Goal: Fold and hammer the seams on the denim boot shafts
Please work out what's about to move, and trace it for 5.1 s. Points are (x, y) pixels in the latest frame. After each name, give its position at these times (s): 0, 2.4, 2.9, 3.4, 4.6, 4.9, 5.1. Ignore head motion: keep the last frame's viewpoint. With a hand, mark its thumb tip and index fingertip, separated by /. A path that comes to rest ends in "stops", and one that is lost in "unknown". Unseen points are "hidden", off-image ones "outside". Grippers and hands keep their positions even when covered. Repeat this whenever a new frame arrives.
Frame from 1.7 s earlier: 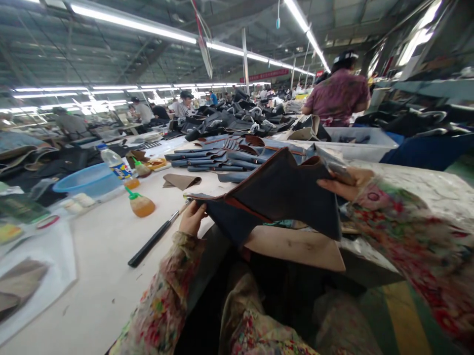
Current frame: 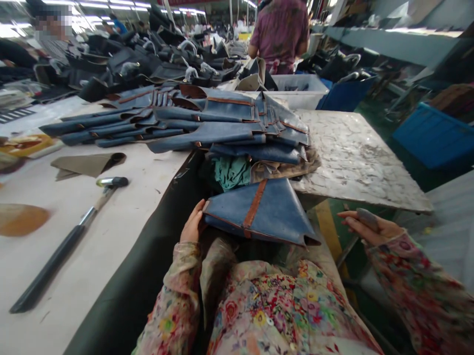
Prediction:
blue denim boot shaft with brown trim: (259, 212) (266, 211) (272, 210) (272, 215) (266, 206) stops
small flat blade tool with wooden handle: (367, 220) hidden hidden (322, 193) (315, 218) (326, 206) (321, 187)
left hand: (203, 211)/(203, 201) (221, 186)/(222, 197) (244, 177)/(244, 182) unknown

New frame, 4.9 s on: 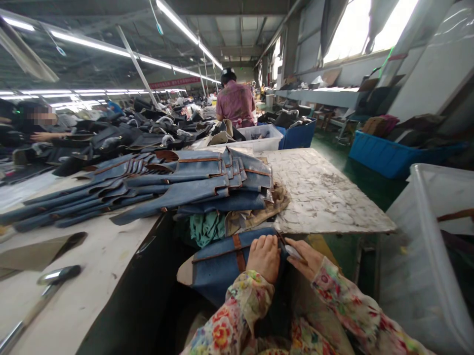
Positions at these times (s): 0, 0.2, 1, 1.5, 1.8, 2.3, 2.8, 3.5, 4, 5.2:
blue denim boot shaft with brown trim: (238, 264) (238, 263) (231, 262) (237, 266) (239, 272) (239, 272) (238, 267) (236, 273) (234, 277) (240, 278)
small flat blade tool with wooden handle: (293, 253) (286, 232) (263, 244) (245, 251) (246, 253) (244, 254) (241, 254) (233, 250) (217, 260) (246, 263)
left hand: (277, 250)/(277, 236) (278, 249)/(278, 236) (255, 255)/(257, 243) (236, 267)/(239, 251) (232, 280)/(235, 261) (234, 263)/(236, 256) (233, 268)/(238, 255) (225, 272)/(228, 255) (209, 276)/(211, 260) outside
right hand: (291, 254)/(285, 239) (291, 240)/(285, 227) (269, 249)/(259, 240) (250, 256)/(242, 247) (251, 257)/(243, 248) (247, 257)/(240, 251) (246, 257)/(239, 252) (238, 254)/(229, 249) (221, 264)/(213, 263) (254, 269)/(242, 262)

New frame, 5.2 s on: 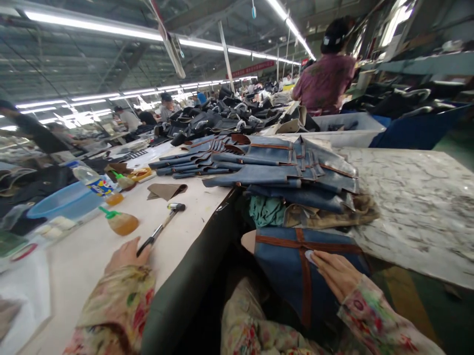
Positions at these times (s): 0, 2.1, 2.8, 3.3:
blue denim boot shaft with brown trim: (302, 268) (308, 263) (306, 257) (306, 262)
black-handled hammer: (154, 235) (275, 274) (315, 265) (274, 262)
small flat blade tool with wooden handle: (312, 257) (340, 265) (339, 267) (343, 271)
left hand: (153, 241)/(146, 237) (262, 283)/(261, 284) (306, 272)/(298, 279) (263, 276)/(262, 282)
right hand: (321, 267)/(307, 255) (347, 274)/(335, 258) (353, 280)/(338, 263) (354, 283)/(341, 266)

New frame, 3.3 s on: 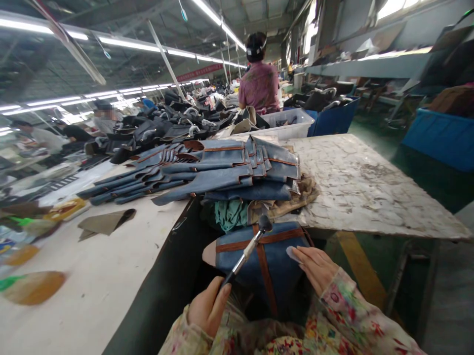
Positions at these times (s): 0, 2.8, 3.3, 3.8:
blue denim boot shaft with brown trim: (263, 258) hidden (325, 80) (348, 182)
black-handled hammer: (236, 269) hidden hidden (100, 292)
small flat blade tool with wooden handle: (294, 254) (125, 207) outside (313, 191)
right hand: (302, 263)/(292, 250) (106, 228)/(94, 219) outside (311, 196)/(309, 199)

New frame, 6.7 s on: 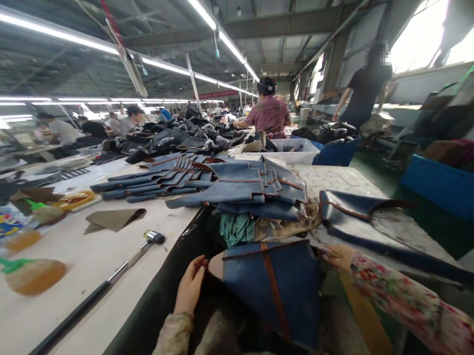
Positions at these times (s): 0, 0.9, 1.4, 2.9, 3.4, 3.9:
blue denim boot shaft with brown trim: (273, 284) (267, 268) (270, 266) (263, 264) (263, 263) (267, 268)
small flat blade tool with wooden handle: (295, 233) (328, 286) (329, 283) (313, 258) (289, 259) (325, 262)
left hand: (209, 265)/(208, 256) (285, 272)/(294, 258) (288, 268)/(296, 260) (301, 270)/(303, 255) (281, 266)/(285, 257) (278, 267)/(283, 257)

